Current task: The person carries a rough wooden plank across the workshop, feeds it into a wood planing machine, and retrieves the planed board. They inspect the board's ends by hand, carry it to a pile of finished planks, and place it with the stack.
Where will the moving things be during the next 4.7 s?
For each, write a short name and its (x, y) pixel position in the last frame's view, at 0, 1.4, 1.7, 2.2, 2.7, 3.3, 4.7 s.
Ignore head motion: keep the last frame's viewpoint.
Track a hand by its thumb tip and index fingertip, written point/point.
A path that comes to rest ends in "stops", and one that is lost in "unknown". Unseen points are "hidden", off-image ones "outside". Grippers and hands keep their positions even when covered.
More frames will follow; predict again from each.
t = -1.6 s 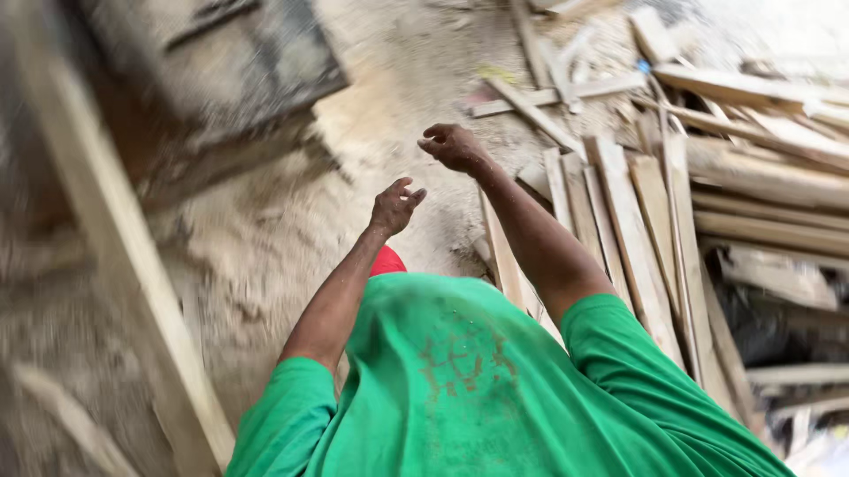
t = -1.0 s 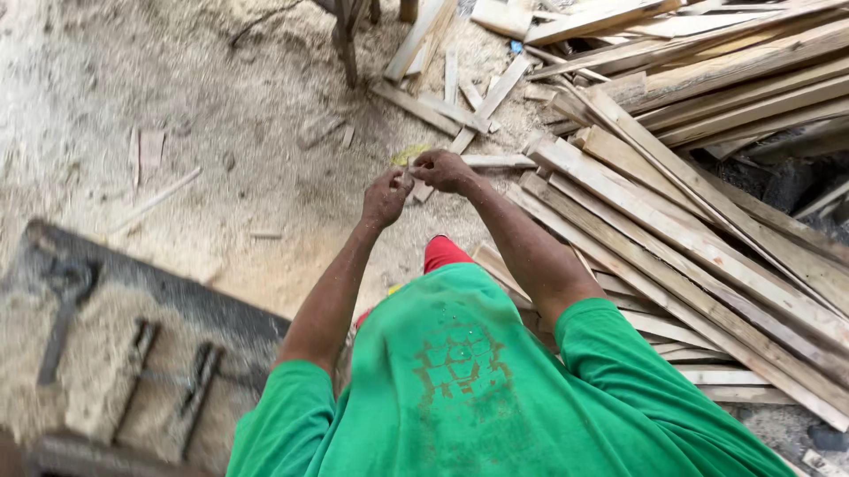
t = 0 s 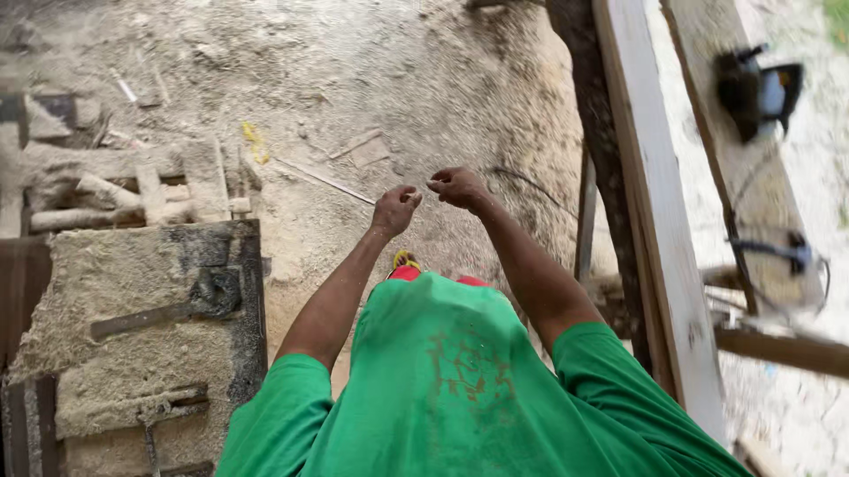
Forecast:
long rough wooden plank: outside outside (43, 250) (3, 151) (64, 27) outside outside
left hand: (424, 192)/(416, 186) (12, 100)/(76, 129) (27, 132)/(89, 153) (0, 89)/(42, 102) outside outside outside
right hand: (418, 179)/(424, 178) outside/(14, 63) outside/(57, 132) outside/(51, 90) outside outside outside

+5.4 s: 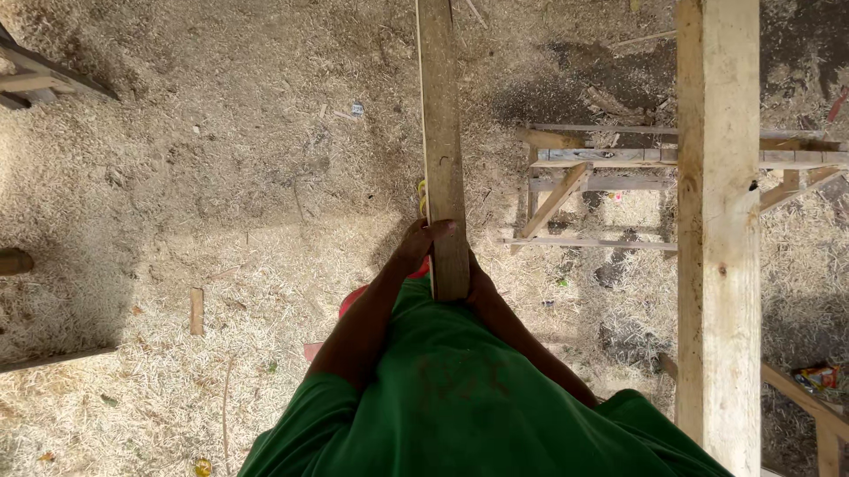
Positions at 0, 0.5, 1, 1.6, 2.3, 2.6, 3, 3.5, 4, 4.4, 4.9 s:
long rough wooden plank: (442, 146) (454, 100) (449, 102) (453, 53) (452, 53) (453, 97) (457, 92) (451, 80) (454, 70) (446, 56) (438, 57)
left hand: (449, 223)/(454, 222) (471, 179)/(476, 181) (469, 182)/(474, 185) (478, 130)/(479, 133) (472, 135)/(473, 141) (476, 178)/(471, 185) (479, 178)/(475, 183) (469, 171)/(471, 172) (476, 154)/(478, 158) (469, 137)/(467, 140) (457, 136)/(456, 141)
right hand: (462, 234)/(438, 232) (474, 194)/(447, 197) (473, 197)/(447, 196) (481, 156)/(457, 150) (475, 151)/(445, 157) (475, 197)/(453, 195) (481, 199)/(458, 199) (476, 183)/(448, 188) (480, 176)/(458, 177) (465, 158)/(442, 162) (452, 155)/(428, 156)

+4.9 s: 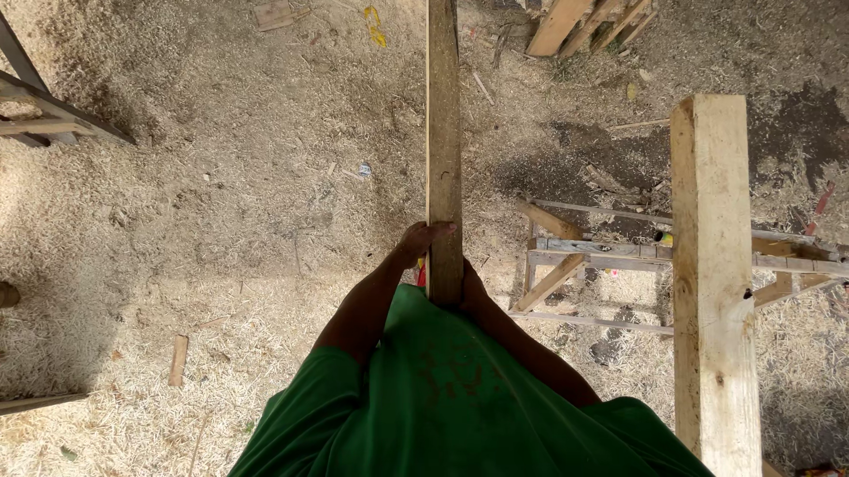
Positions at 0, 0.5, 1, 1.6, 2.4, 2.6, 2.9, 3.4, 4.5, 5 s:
long rough wooden plank: (444, 150) (456, 147) (458, 145) (454, 154) (460, 169) (468, 203) (468, 188) (465, 142) outside outside
left hand: (457, 224)/(456, 225) (475, 224)/(475, 221) (475, 226)/(476, 225) (470, 230)/(469, 231) (480, 239)/(482, 236) (493, 280)/(488, 275) (490, 273)/(481, 278) (482, 227)/(480, 232) outside outside
right hand: (450, 242)/(428, 241) (472, 247)/(449, 250) (473, 253)/(452, 254) (476, 252)/(449, 254) (484, 273)/(461, 269) (497, 319)/(477, 311) (496, 308)/(476, 301) (486, 265)/(463, 258) outside/(495, 19) outside

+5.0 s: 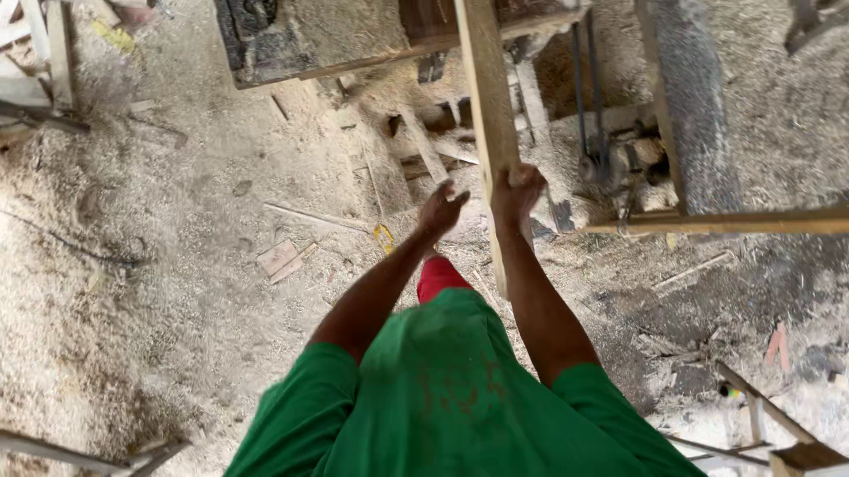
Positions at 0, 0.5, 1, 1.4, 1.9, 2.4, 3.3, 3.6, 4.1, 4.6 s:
long rough wooden plank: (494, 126) (481, 33) stops
metal try square: hidden (302, 4) (348, 38) (372, 28) (416, 20) outside (411, 7) (347, 41) (282, 46) (301, 57)
left hand: (472, 186)/(452, 173) (332, 80)/(322, 68) (324, 64)/(325, 52) (370, 65)/(363, 82) (397, 55)/(395, 80) (393, 46)/(396, 64) (396, 54)/(399, 81) (347, 63)/(363, 82) (293, 101)/(316, 122) (384, 156)/(382, 181)
right hand: (504, 156)/(519, 157) (344, 63)/(348, 67) (333, 81)/(338, 78) (331, 91)/(353, 66) (424, 59)/(434, 45) (412, 15)/outside (409, 31)/(423, 21) (355, 58)/(364, 36) (286, 86)/(283, 19) (423, 153)/(457, 132)

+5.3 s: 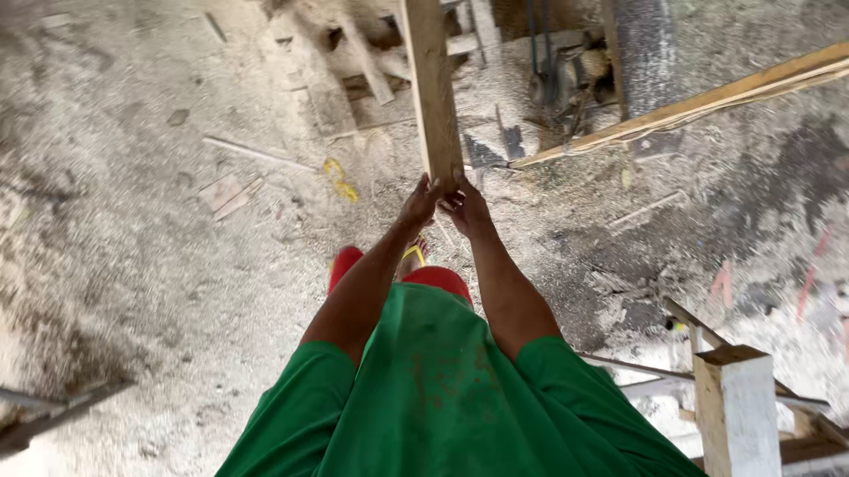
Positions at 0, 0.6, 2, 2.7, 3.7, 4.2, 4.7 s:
long rough wooden plank: (432, 95) (434, 310) outside outside outside outside outside
left hand: (447, 176)/(427, 168) (392, 337)/(393, 335) outside outside outside outside outside
right hand: (462, 161)/(447, 170) (446, 322)/(431, 317) outside outside outside outside outside

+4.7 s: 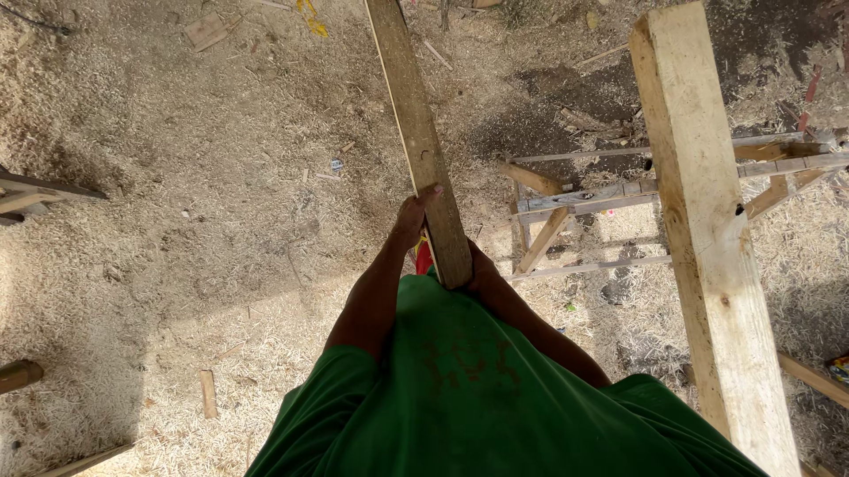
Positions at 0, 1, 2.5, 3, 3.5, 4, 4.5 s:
long rough wooden plank: (418, 140) (405, 126) (392, 84) (385, 58) (380, 32) (388, 50) (388, 41)
left hand: (442, 183)/(446, 196) (426, 167)/(433, 176) (407, 138)/(416, 162) (403, 119)/(409, 145) (402, 121)/(412, 143) (411, 134)/(416, 155) (407, 121)/(413, 147)
right hand: (458, 228)/(440, 224) (439, 212)/(419, 209) (425, 171)/(408, 182) (401, 187)/(398, 144) (415, 164)/(397, 124) (422, 141)/(397, 149) (422, 130)/(397, 139)

